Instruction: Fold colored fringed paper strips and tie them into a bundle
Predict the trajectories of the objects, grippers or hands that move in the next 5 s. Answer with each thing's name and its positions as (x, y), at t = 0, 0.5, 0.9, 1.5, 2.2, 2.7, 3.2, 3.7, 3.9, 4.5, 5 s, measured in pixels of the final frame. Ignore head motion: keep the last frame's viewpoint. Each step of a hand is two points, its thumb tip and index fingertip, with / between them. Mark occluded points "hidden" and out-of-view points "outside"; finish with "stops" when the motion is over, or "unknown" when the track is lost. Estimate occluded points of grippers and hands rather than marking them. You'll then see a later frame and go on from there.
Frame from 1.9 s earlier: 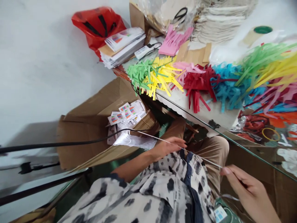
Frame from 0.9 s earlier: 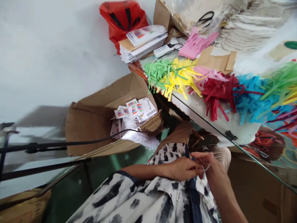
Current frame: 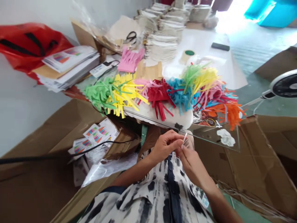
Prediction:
white ribbon string: (185, 139) (211, 141) (228, 134) (220, 115) outside (222, 114) (215, 111) (210, 104) (207, 104) (202, 109) (207, 104)
orange paper tassel: (230, 111) (230, 111) (230, 111) (233, 109) (289, 131) (209, 123) (204, 122) (201, 120) (200, 120) (195, 122) (192, 117)
left hand: (184, 141)/(186, 141) (215, 143)/(209, 144) (223, 117)/(217, 121) (214, 109)/(213, 109) (218, 107)/(220, 110) (233, 102)/(230, 101) (221, 98)/(218, 98) (219, 102)/(211, 101) (214, 98)/(207, 100) (208, 100)/(203, 100) (201, 92)/(196, 96)
right hand: (176, 148)/(175, 156) (210, 144)/(202, 143) (232, 140)/(227, 146) (227, 115)/(222, 112) outside (217, 107)/(210, 107) (215, 103)/(206, 103) (210, 103)/(202, 105) (208, 101)/(199, 105) (200, 104)/(196, 107) (208, 105)/(208, 114)

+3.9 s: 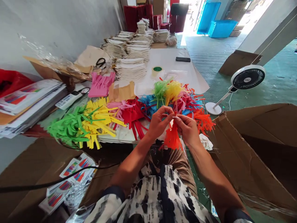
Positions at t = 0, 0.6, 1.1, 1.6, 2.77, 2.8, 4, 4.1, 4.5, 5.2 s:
white ribbon string: (175, 118) (173, 123) (176, 118) (173, 118) (177, 122) (177, 122) (197, 111) (193, 111) (188, 112) (202, 109)
orange paper tassel: (173, 136) (169, 138) (164, 134) (166, 134) (167, 145) (167, 145) (178, 139) (177, 139) (177, 137) (180, 136)
blue paper tassel: hidden hidden hidden hidden hidden hidden hidden (183, 118) (185, 109) (175, 104)
left hand: (176, 114)/(173, 115) (174, 115)/(172, 115) (165, 109)/(164, 112) (169, 112)/(168, 117) (180, 124)/(176, 112) (180, 124)/(177, 113) (181, 118)/(183, 114) (180, 118)/(183, 113) (183, 102)/(184, 102) (169, 86)/(168, 81)
right hand: (174, 117)/(171, 120) (168, 120)/(169, 121) (175, 120)/(180, 127) (173, 120)/(172, 125) (177, 122)/(178, 125) (177, 122)/(178, 125) (196, 115)/(192, 116) (193, 113)/(189, 115) (188, 111)/(185, 114) (201, 112)/(197, 112)

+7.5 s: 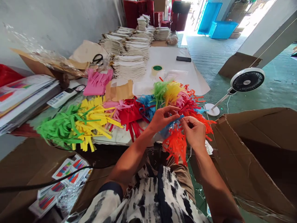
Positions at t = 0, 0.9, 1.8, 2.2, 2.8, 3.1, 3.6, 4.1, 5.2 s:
white ribbon string: (182, 119) (196, 115) (193, 113) (192, 113) (203, 111) (203, 110) (188, 112) (187, 113) (182, 115)
blue paper tassel: (171, 126) (173, 130) (171, 129) (169, 127) (172, 127) (172, 127) (175, 130) stops
red paper tassel: hidden hidden (187, 107) (185, 98) (175, 100) (165, 109) (167, 129) stops
left hand: (182, 117)/(179, 113) (181, 118)/(182, 119) (178, 115)/(181, 118) (180, 87)/(182, 84) (163, 80)/(165, 76) (164, 94)/(160, 89) (186, 120)/(182, 119) (184, 121)/(182, 117) (182, 121)/(176, 119)
right hand: (181, 118)/(180, 124) (193, 117)/(191, 119) (191, 116)/(189, 118) (191, 116)/(188, 118) (200, 115)/(197, 117) (200, 115)/(197, 116) (186, 117)/(184, 118) (186, 117)/(184, 118) (182, 119)/(181, 119)

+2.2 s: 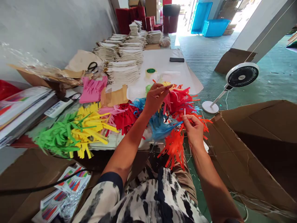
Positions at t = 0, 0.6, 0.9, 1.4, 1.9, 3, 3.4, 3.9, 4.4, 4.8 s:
white ribbon string: (185, 113) (194, 111) (194, 110) (179, 113) (178, 113) (175, 116) (173, 121) (176, 124) (176, 123) (180, 117)
blue paper tassel: (163, 128) (166, 128) (166, 129) (167, 131) (167, 131) (168, 133) (169, 132) (169, 133) (169, 134) (173, 133)
red paper tassel: (175, 99) (164, 102) (155, 112) (160, 131) (160, 132) (161, 133) (160, 132) (162, 135) (163, 136) (163, 141)
left hand: (169, 89)/(171, 86) (150, 84)/(152, 80) (153, 97)/(150, 92) (176, 121)/(174, 120) (176, 121)/(174, 118) (173, 122)/(169, 121) (172, 119)/(169, 119) (176, 120)/(173, 123) (176, 118)/(175, 119) (179, 123)/(178, 116)
right hand: (183, 117)/(182, 118) (191, 114)/(189, 116) (190, 115)/(189, 116) (177, 118)/(176, 119) (177, 118)/(176, 119) (174, 120)/(174, 120) (173, 124)/(173, 127) (175, 123)/(176, 127) (176, 124)/(178, 125) (179, 120)/(178, 122)

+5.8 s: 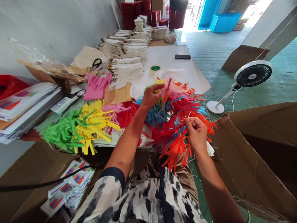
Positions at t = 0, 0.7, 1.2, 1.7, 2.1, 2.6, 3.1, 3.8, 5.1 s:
white ribbon string: (189, 115) (190, 115) (192, 116) (193, 115) (186, 115) (184, 114) (178, 118) (177, 120) (193, 112)
blue paper tassel: (176, 134) (177, 133) (177, 134) (178, 133) (175, 135) (175, 134) (174, 132) hidden (182, 131)
red paper tassel: (163, 134) (162, 135) (162, 136) (163, 136) (161, 139) (162, 139) (161, 139) (161, 140) (159, 141)
pink paper tassel: (170, 93) (175, 103) (171, 99) (153, 108) (154, 116) (159, 118) (162, 122) (164, 128) (163, 130)
left hand: (164, 93)/(166, 86) (169, 117)/(172, 121) (169, 94)/(171, 94) (160, 93)/(162, 95) (179, 116)/(175, 115) (182, 119)/(177, 118) (173, 110)/(171, 117) (179, 116)/(177, 115) (160, 104)/(162, 104)
right hand: (185, 118)/(183, 122) (186, 118)/(184, 121) (188, 119)/(186, 122) (188, 118)/(186, 122) (182, 119)/(181, 121) (182, 118)/(181, 120) (177, 121)/(177, 125) (175, 121)/(176, 125) (190, 114)/(189, 115)

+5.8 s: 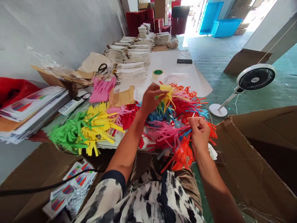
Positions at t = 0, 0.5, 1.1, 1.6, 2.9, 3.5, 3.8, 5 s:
white ribbon string: (193, 116) (193, 115) (185, 116) (184, 118) (185, 119) (183, 119) (179, 119) (180, 122)
orange paper tassel: (183, 154) (183, 155) (185, 154) (185, 156) (184, 154) (182, 157) (182, 157) (183, 161)
blue paper tassel: (186, 133) (185, 134) (184, 137) (183, 137) (180, 138) (179, 139) (178, 141) (178, 143)
red paper tassel: (161, 143) (162, 144) (164, 149) (163, 149) (162, 150) (161, 150) (161, 151) (162, 152)
pink paper tassel: (167, 133) (167, 133) (171, 141) (171, 141) (170, 142) (169, 142) (167, 143) (166, 146)
yellow paper tassel: (166, 94) (160, 97) (173, 128) (172, 126) (171, 125) (170, 125) (169, 126) (172, 128)
left hand: (165, 94)/(167, 91) (167, 95)/(166, 91) (186, 124)/(182, 121) (184, 122)/(180, 120) (182, 124)/(179, 122) (178, 124)/(178, 122) (172, 118)/(172, 118) (179, 119)/(177, 120)
right hand: (190, 117)/(189, 120) (191, 117)/(188, 120) (184, 120)/(183, 119) (184, 119)/(182, 120) (186, 120)/(185, 122) (184, 119)/(183, 121) (180, 120)/(179, 122) (179, 121)/(179, 125)

